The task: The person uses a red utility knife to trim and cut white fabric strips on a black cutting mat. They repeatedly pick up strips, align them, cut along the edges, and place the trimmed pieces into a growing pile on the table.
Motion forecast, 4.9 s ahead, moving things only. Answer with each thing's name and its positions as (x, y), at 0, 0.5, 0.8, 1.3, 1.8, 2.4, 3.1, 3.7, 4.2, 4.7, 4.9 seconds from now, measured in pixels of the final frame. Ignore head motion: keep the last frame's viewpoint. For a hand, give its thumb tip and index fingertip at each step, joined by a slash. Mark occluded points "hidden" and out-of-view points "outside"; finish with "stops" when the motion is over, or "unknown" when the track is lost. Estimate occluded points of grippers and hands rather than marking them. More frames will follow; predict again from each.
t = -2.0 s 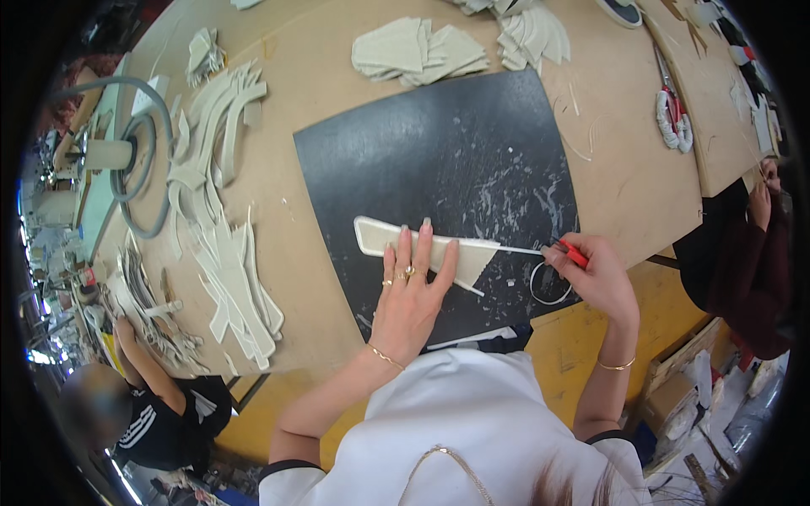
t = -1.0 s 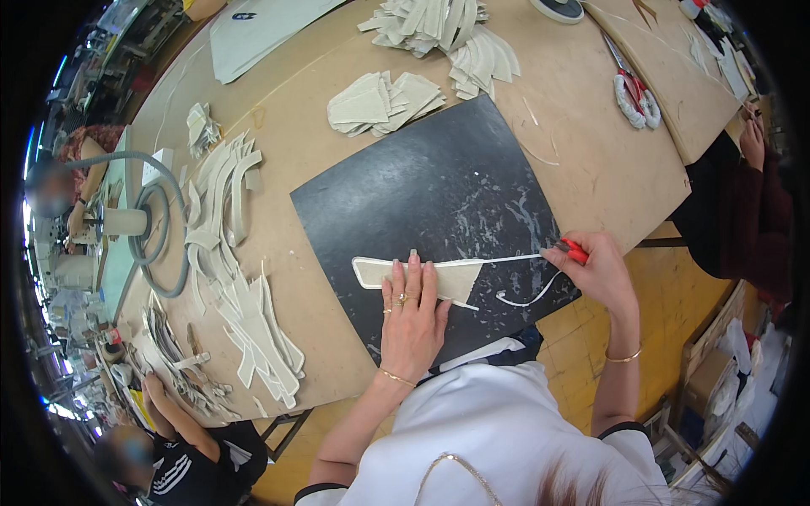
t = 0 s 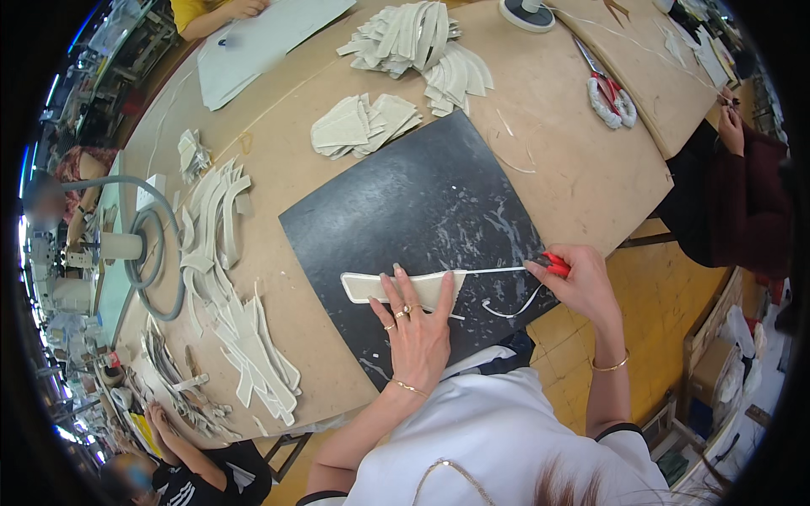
red thread snips: (553, 264) (562, 272) (590, 215) (463, 194) (417, 217) (468, 202) (489, 217) (490, 210) (447, 223) (442, 201) (463, 206)
long cream fabric piece with white edging: (404, 290) (403, 290) (394, 293) (369, 285) (369, 285) (369, 277) (388, 283) (254, 353) (253, 340) stops
thin white tape strip: (526, 268) (539, 275) (563, 230) (457, 180) (458, 170) (458, 170) (458, 170) (458, 170) (458, 170) (469, 157) (443, 194)
left hand: (431, 320)/(447, 272) (437, 316)/(458, 271) (428, 304)/(448, 263) (394, 261)/(388, 227) (400, 264)/(392, 229) (394, 278)/(372, 244) (391, 290)/(371, 273) (292, 346)/(251, 336) (332, 331)/(297, 316) (311, 212)/(307, 194) (346, 147)/(343, 127)
right hand: (533, 268)/(558, 273) (548, 275)/(568, 279) (580, 225)/(596, 225) (457, 194)/(465, 169) (418, 231)/(415, 206) (444, 206)/(456, 190) (458, 211)/(470, 228) (461, 211)/(477, 227) (443, 227)/(442, 202) (455, 203)/(450, 190) (471, 214)/(472, 198)

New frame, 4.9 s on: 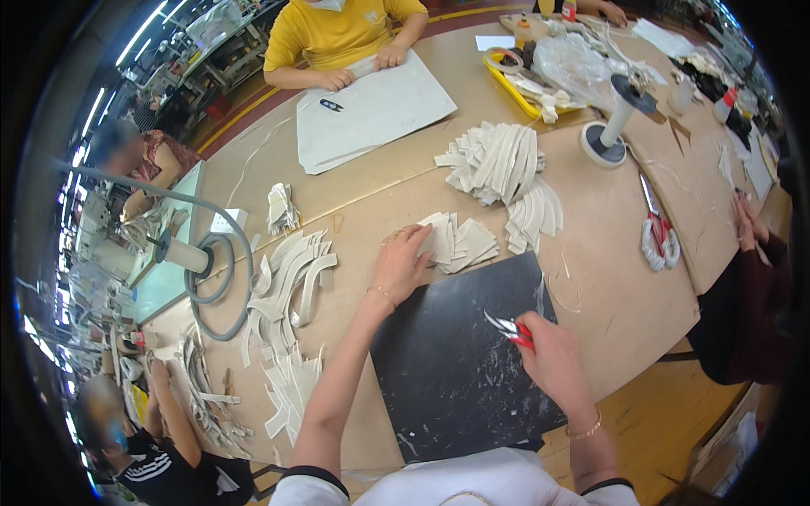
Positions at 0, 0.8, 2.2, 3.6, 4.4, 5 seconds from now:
red thread snips: (515, 333) (544, 358) (527, 359) (457, 374) (477, 352) (473, 353)
thin white tape strip: (504, 326) (520, 363) (487, 359) (481, 355) (436, 349) (437, 348)
small tapered cream fabric piece: hidden (436, 227) (418, 327) (438, 358) (449, 363) (448, 363)
left hand: (429, 255)/(429, 235) (441, 249)/(436, 233) (435, 351)/(416, 321) (429, 378)/(424, 374) (424, 350)/(421, 348) (423, 351)/(420, 347)
right hand: (520, 340)/(524, 328) (527, 366)/(527, 345) (510, 362)/(502, 340) (438, 387)/(448, 380) (464, 352)/(481, 361) (466, 357)/(478, 359)

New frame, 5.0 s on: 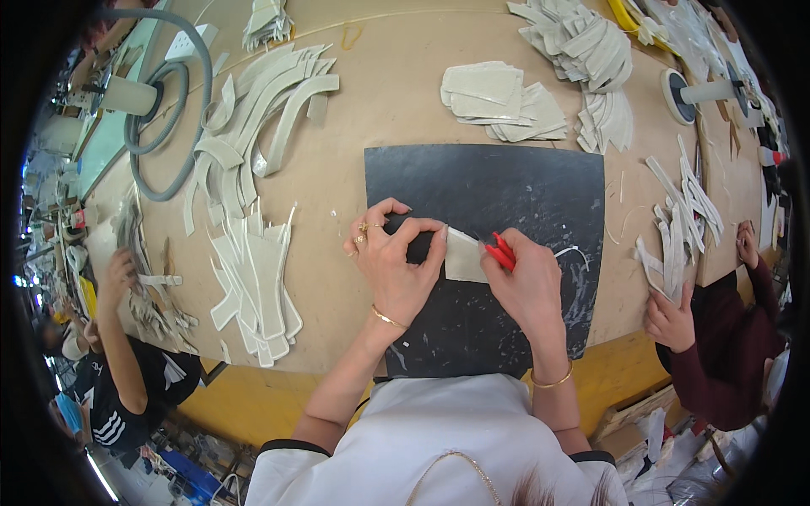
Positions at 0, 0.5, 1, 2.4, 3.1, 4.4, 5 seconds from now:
red thread snips: (499, 252) (487, 233) (558, 272) (563, 286) (561, 286) (508, 329) (505, 326)
thin white tape strip: (471, 239) (562, 243) (520, 261) (525, 270) (528, 268) (509, 280) (508, 275)
small tapered cream fabric piece: (466, 257) (464, 255) (471, 252) (472, 258) (473, 256) (477, 272) (478, 269)
left hand: (435, 233)/(435, 228) (433, 267)/(459, 230) (430, 270)/(453, 226) (475, 296)/(463, 235) (482, 301)/(500, 254) (456, 277)/(489, 247) (458, 276)/(494, 246)
right hand: (489, 255)/(502, 261) (485, 241)/(502, 250) (540, 272)/(558, 287) (548, 283)/(565, 301) (549, 287)/(559, 288) (529, 318)/(517, 291) (526, 316)/(516, 287)

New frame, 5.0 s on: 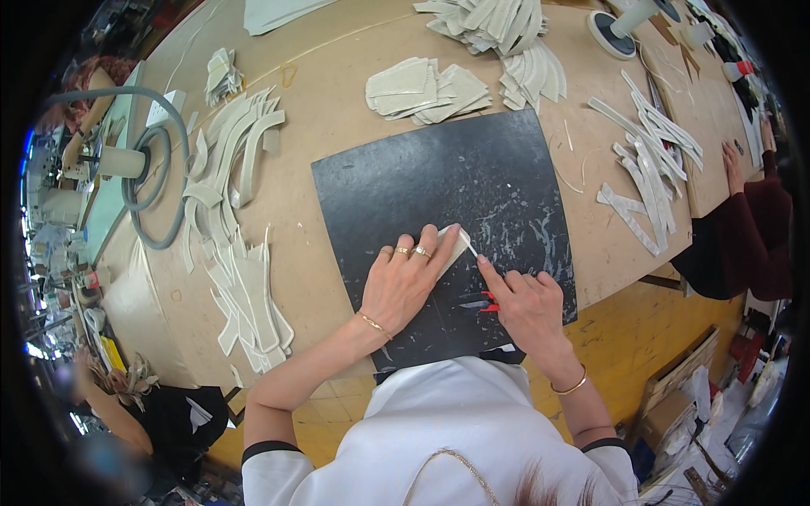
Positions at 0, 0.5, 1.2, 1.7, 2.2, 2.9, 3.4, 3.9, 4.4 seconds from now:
red thread snips: (485, 302) (481, 300) (453, 211) (451, 205) (447, 201) (466, 246) (462, 255) (466, 267) (481, 242)
thin white tape strip: (473, 250) (475, 252) (430, 181) (427, 191) (414, 207) (418, 208) (420, 209) (423, 212) (445, 224)
left hand: (426, 262)/(451, 224) (424, 260)/(459, 231) (422, 245)/(413, 214) (426, 248)/(419, 213) (431, 250)/(422, 216) (430, 250)/(419, 213) (427, 252)/(419, 212) (423, 255)/(419, 213) (440, 279)/(433, 231)
right hand: (505, 288)/(485, 260) (503, 292)/(482, 260) (469, 211)/(453, 178) (441, 218)/(452, 199) (447, 204)/(449, 189) (466, 230)/(439, 209) (470, 232)/(441, 214) (478, 250)/(453, 220) (472, 245)/(484, 238)

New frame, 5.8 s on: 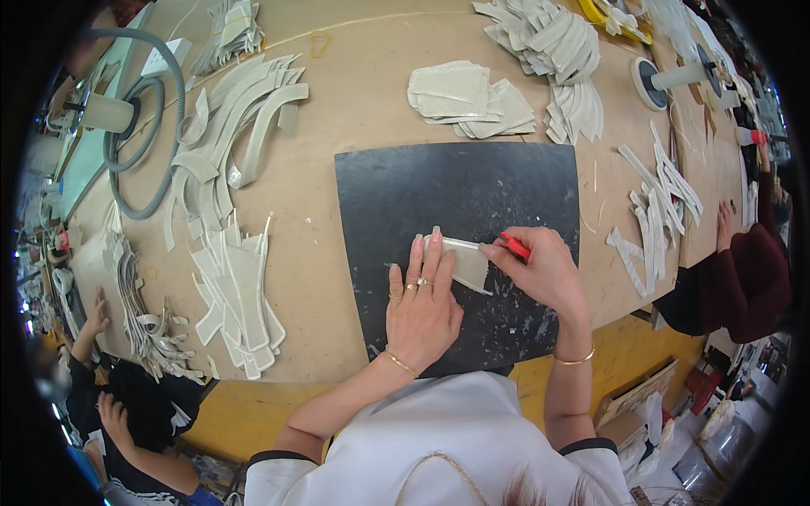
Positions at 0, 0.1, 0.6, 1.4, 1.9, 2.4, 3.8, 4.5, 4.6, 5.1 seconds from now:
red thread snips: (513, 245) (521, 249) (513, 250) (573, 259) (503, 270) (516, 271) (503, 268) (644, 259) (641, 265) (612, 282)
thin white tape strip: (466, 244) (473, 244) (479, 245) (491, 251) (491, 251) hidden hidden hidden hidden hidden
small tapered cream fabric piece: (461, 263) (461, 263) (456, 262) (450, 264) (447, 265) (424, 282) (439, 59) hidden hidden hidden
bunch of long white-edged fabric strips: (644, 243) (644, 243) (644, 243) (644, 243) (644, 243) (644, 243) (644, 243) (644, 243) (644, 243) (629, 260)
left hand: (444, 298)/(447, 244) (443, 298)/(443, 241) (447, 295)/(457, 242) (450, 291)/(461, 245) (450, 291)/(457, 248) (441, 297)/(421, 262) (438, 51)/(427, 27) (562, 176)/(578, 150) (588, 201)/(604, 178) (599, 247)/(625, 238)
right hand: (485, 250)/(508, 261) (491, 251)/(514, 262) (495, 252)/(517, 265) (563, 263)/(581, 242) (483, 271)/(495, 245) (506, 262)/(520, 242) (490, 266)/(505, 243) (626, 266)/(655, 246) (627, 270)/(656, 250) (620, 285)/(627, 268)

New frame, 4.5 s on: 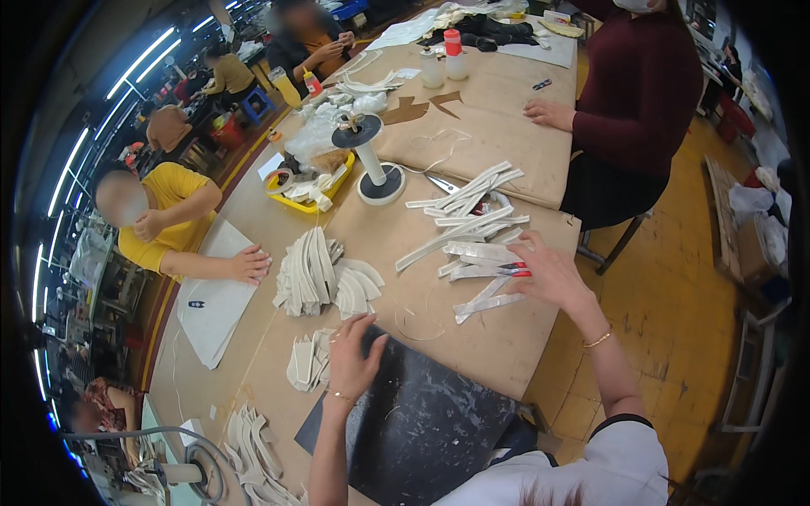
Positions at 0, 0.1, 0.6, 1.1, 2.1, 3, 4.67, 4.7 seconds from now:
red thread snips: (515, 269) (522, 273) (518, 314) (552, 301) (517, 256) (441, 409) (427, 420) (426, 422)
bunch of long white-edged fabric strips: (483, 268) (483, 268) (507, 288) (510, 302) (461, 389) (414, 420) (406, 432) (403, 434)
stack of tapered cream fabric pieces: (311, 359) (311, 359) (311, 359) (311, 359) (311, 359) (329, 352) (234, 336) (234, 336)
left hand: (383, 340)/(373, 317) (410, 330)/(402, 306) (483, 313)/(488, 283) (482, 324)/(484, 295) (435, 417)/(435, 380) (344, 362)/(308, 350) (360, 411)/(354, 387) (384, 429)/(378, 398)
right hand: (510, 295)/(510, 251) (517, 292)/(516, 248) (529, 304)/(515, 293) (541, 305)/(542, 279) (503, 273)/(511, 257) (442, 424)/(436, 396) (441, 425)/(436, 412) (440, 425)/(436, 413)

